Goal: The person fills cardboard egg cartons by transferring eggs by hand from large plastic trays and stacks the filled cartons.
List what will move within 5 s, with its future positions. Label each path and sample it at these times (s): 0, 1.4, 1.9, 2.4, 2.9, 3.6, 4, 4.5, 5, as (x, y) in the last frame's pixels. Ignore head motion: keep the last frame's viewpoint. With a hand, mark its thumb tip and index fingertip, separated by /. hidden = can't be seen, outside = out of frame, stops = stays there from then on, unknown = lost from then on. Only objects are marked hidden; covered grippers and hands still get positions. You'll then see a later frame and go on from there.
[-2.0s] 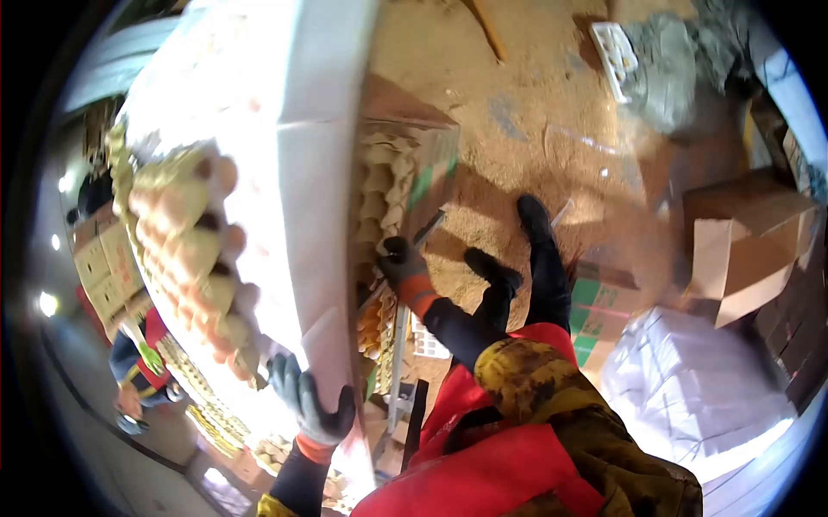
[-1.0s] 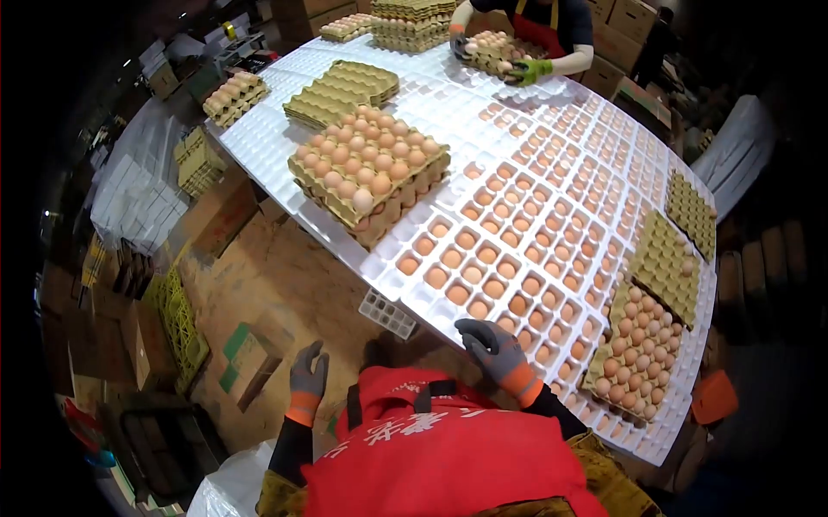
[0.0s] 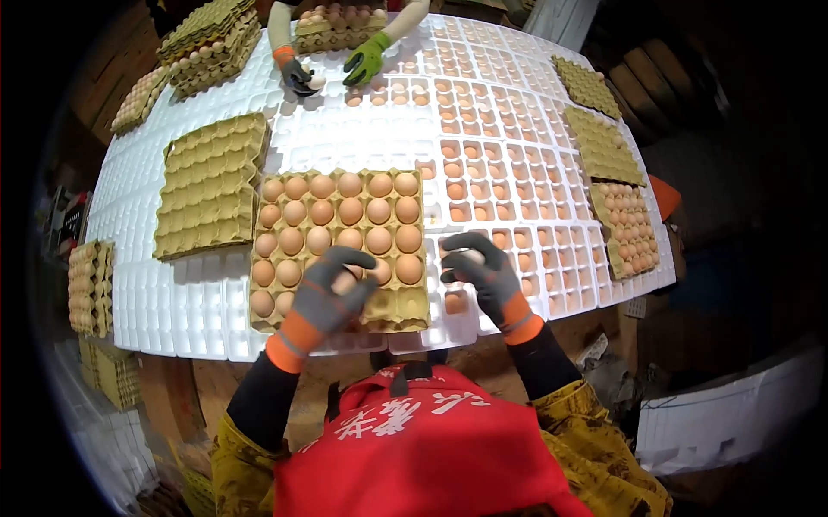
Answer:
cardboard egg tray: (339, 248) (339, 248) (339, 248) (339, 248) (339, 248) (337, 251) (468, 240) (556, 232) (553, 229)
cardboard tray of eggs: (335, 262) (335, 262) (335, 262) (335, 262) (335, 262) (331, 266) (458, 256) (546, 245) (542, 240)
handful of brown eggs: (347, 278) (447, 326) (442, 330) (442, 330) (442, 330) hidden hidden hidden hidden
handful of brown eggs: (466, 262) (494, 316) (489, 317) (489, 317) (489, 317) hidden hidden hidden hidden
handful of brown eggs: hidden hidden hidden hidden hidden (268, 315) (408, 317) (519, 278) (529, 273)
handful of brown eggs: hidden hidden hidden hidden hidden (325, 317) (489, 297) (568, 266) (584, 270)
left hand: (368, 287)/(370, 260) (469, 341)/(467, 317) (447, 341)/(444, 322) (455, 308)/(455, 286) (266, 292)/(241, 269) (241, 283)/(250, 274) (371, 261)/(391, 252) (484, 241)/(483, 228) (534, 286)/(538, 261)
right hand: (452, 266)/(446, 241) (503, 328)/(508, 306) (537, 310)/(531, 294) (534, 312)/(528, 299) (525, 293)/(520, 273) (415, 259)/(415, 247) (541, 254)/(541, 238) (610, 243)/(608, 230) (593, 278)/(591, 257)

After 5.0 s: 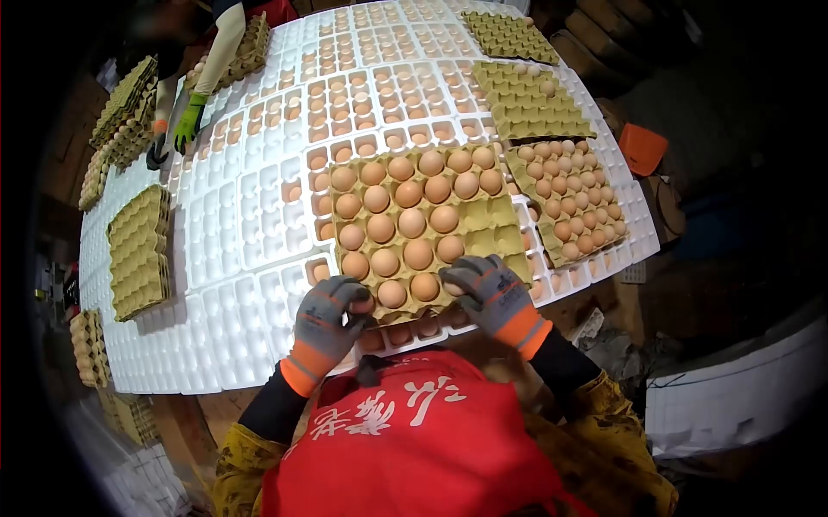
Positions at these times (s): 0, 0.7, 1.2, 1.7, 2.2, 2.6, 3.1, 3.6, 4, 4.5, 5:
handful of brown eggs: (366, 300) (323, 278) (284, 272) (237, 369) (214, 372) (227, 368) hidden hidden hidden hidden hidden
handful of brown eggs: (454, 282) (474, 254) (415, 251) (259, 368) (269, 348) (260, 354) hidden hidden hidden hidden hidden
handful of brown eggs: hidden hidden hidden (350, 251) (350, 251) (350, 251) (348, 248) (351, 231) (349, 213) (345, 215) (235, 317)
handful of brown eggs: hidden hidden hidden (425, 238) (425, 238) (425, 238) (450, 248) (467, 224) (471, 216) (471, 215) (315, 308)
left hand: (361, 319)/(359, 289) (331, 274)/(343, 243) (288, 298)/(274, 267) (238, 383)/(227, 363) (213, 373)/(202, 347) (249, 345)/(252, 331) (349, 286)/(351, 253) (347, 239)/(350, 209) (351, 231)/(359, 204) (351, 246)/(342, 226) (237, 325)/(229, 307)
right hand: (463, 293)/(451, 266) (461, 264)/(452, 233) (394, 280)/(404, 237) (256, 382)/(254, 361) (265, 346)/(258, 327) (263, 345)/(250, 327) (447, 262)/(440, 233) (450, 228)/(451, 197) (447, 222)/(441, 188) (412, 235)/(423, 203) (265, 318)/(264, 296)

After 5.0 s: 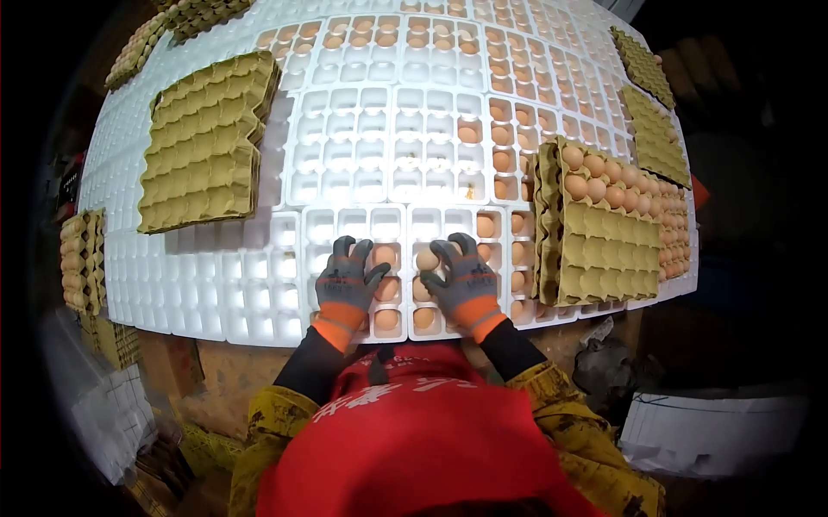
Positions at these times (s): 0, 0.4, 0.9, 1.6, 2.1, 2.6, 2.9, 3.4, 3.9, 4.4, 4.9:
handful of brown eggs: (369, 258) (339, 247) (482, 225) hidden hidden hidden hidden hidden hidden hidden hidden
handful of brown eggs: (432, 260) (459, 248) (459, 248) hidden hidden hidden hidden hidden hidden hidden hidden
handful of brown eggs: hidden (585, 188) (585, 188) (595, 185) (587, 156) (354, 226) (342, 224) (348, 186) (348, 186) hidden hidden
handful of brown eggs: hidden (623, 198) (623, 198) (641, 207) (611, 172) (511, 239) (393, 224) (408, 186) (408, 186) hidden hidden
handful of brown eggs: hidden hidden hidden hidden hidden (573, 158) (573, 158) (573, 158) (573, 158) (569, 126) (636, 172)
handful of brown eggs: hidden hidden hidden hidden hidden (649, 197) (649, 197) (649, 197) (649, 197) (673, 217) (678, 205)
left hand: (372, 270)/(366, 244) (350, 243)/(348, 211) (482, 223)/(492, 194) (605, 201)/(612, 180) (597, 172)/(598, 151) (376, 230)/(362, 200) (348, 229)/(338, 202) (339, 177)/(340, 152) (565, 178)/(580, 144) (583, 140)/(579, 119) (644, 174)/(645, 162)
right hand: (435, 271)/(439, 244) (468, 220)/(468, 198) (630, 229)/(636, 201) (652, 217)/(655, 194) (623, 186)/(623, 164) (509, 250)/(518, 211) (389, 230)/(391, 202) (429, 173)/(422, 151) (678, 229)/(681, 207) (685, 223)/(686, 210) (694, 209)/(689, 190)

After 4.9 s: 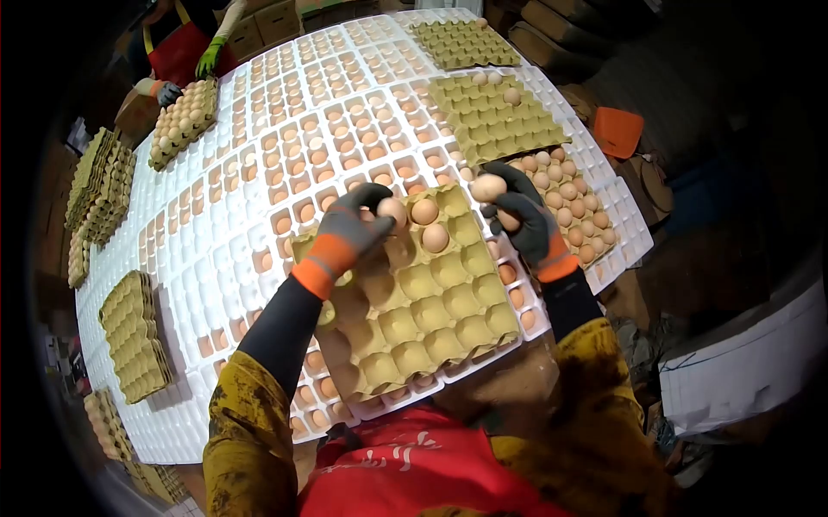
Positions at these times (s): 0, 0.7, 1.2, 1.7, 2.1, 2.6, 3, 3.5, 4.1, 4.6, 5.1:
cardboard egg tray: (408, 291) (408, 291) (408, 291) (408, 291) (408, 291) (408, 291) (408, 291) (390, 293) (183, 238) (114, 333) (129, 331)
handful of brown eggs: (386, 213) (410, 191) (373, 215) (368, 194) (211, 362) (235, 303) (223, 304) (228, 286) hidden hidden hidden
handful of brown eggs: (495, 198) (508, 272) (428, 289) (438, 328) (259, 358) (264, 286) (237, 276) (245, 270) hidden hidden hidden
left hand: (382, 214)/(389, 193) (435, 219)/(418, 198) (396, 237)/(384, 200) (361, 210)/(363, 192) (215, 368)/(209, 356) (242, 316)/(233, 298) (221, 298)/(216, 281) (235, 291)/(223, 270) (150, 379)/(127, 356) (130, 390)/(121, 401) (134, 382)/(144, 368)
right hand: (490, 202)/(481, 175) (503, 281)/(513, 256) (413, 305)/(417, 271) (413, 344)/(415, 304) (245, 375)/(244, 347) (249, 287)/(250, 274) (229, 275)/(225, 263) (448, 314)/(464, 282) (251, 337)/(270, 254) (125, 368)/(113, 333) (140, 364)/(131, 325)

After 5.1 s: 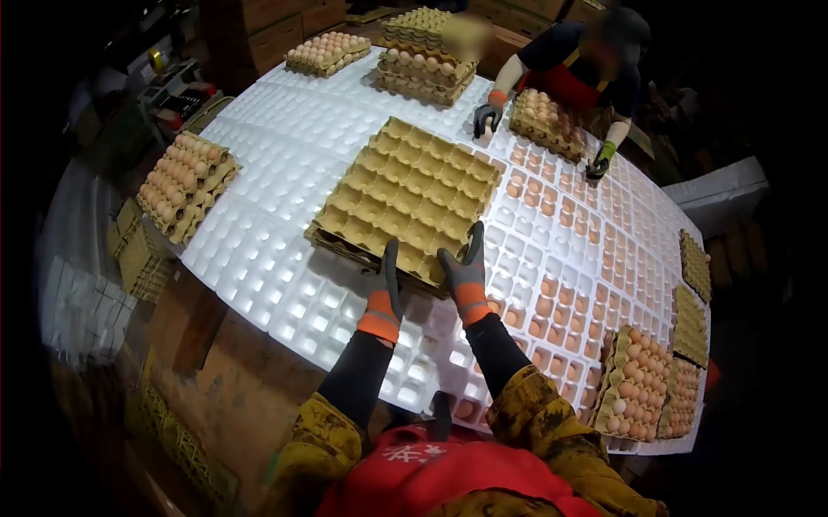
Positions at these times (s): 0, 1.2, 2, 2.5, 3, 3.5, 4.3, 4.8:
cardboard egg tray: (408, 196) (273, 193) (281, 198) stops
stack of empty cardboard trays: (404, 211) (274, 199) (286, 203) stops
handful of brown eggs: hidden (634, 410) (632, 414) (632, 401) (645, 389) (602, 340) (544, 255) (541, 264)
handful of brown eggs: hidden (647, 421) (648, 429) (645, 407) (658, 396) (665, 369) (573, 269) (577, 270)
left hand: (392, 246)/(394, 243) (252, 243)/(239, 223) (612, 437)/(624, 421) (620, 415)/(625, 402) (632, 405)/(639, 387) (599, 353)/(602, 331) (552, 257)/(554, 243) (520, 244)/(524, 235)
right hand: (441, 251)/(482, 221) (505, 389)/(507, 360) (631, 433)/(641, 418) (627, 418)/(632, 400) (649, 398)/(648, 387) (656, 374)/(662, 363) (574, 258)/(569, 250) (565, 285)/(565, 273)

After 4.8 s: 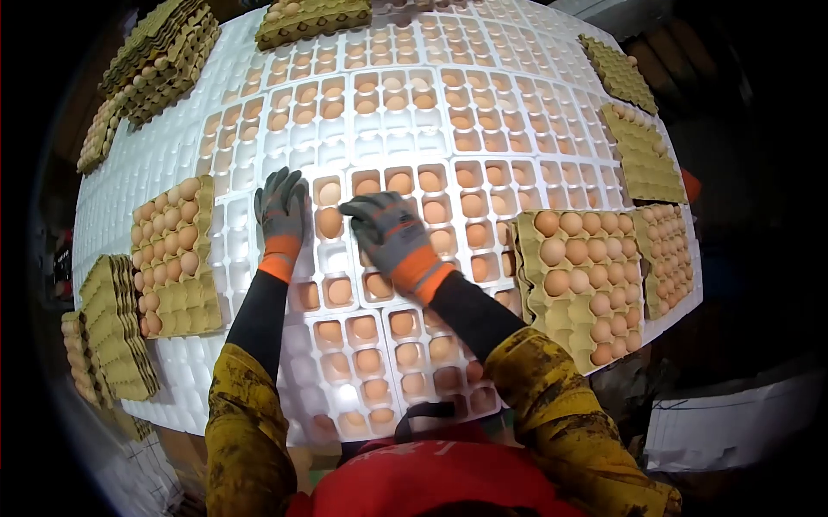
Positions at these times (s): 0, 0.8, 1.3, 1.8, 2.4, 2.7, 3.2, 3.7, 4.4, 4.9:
handful of brown eggs: (554, 265) (557, 273) (549, 235) (562, 225) (414, 252) (287, 264) (248, 239) (269, 237) hidden hidden
handful of brown eggs: (578, 265) (593, 282) (580, 242) (595, 226) (576, 227) (329, 264) (270, 207) (310, 264) hidden hidden
handful of brown eggs: hidden hidden hidden hidden hidden hidden hidden hidden (633, 343) (664, 341)
left hand: (296, 191)/(298, 175) (554, 309)/(568, 277) (556, 268)/(561, 244) (565, 243)/(561, 206) (433, 278)/(414, 244) (303, 278)/(284, 257) (252, 232)/(248, 214) (272, 268)/(269, 250) (605, 382)/(618, 362) (632, 366)/(638, 349)
right hand: (355, 226)/(346, 207) (590, 297)/(588, 275) (580, 262)/(571, 248) (588, 248)/(589, 209) (565, 240)/(574, 214) (331, 279)/(333, 252) (267, 191)/(265, 177) (336, 278)/(327, 257) (631, 359)/(633, 336) (674, 333)/(669, 313)

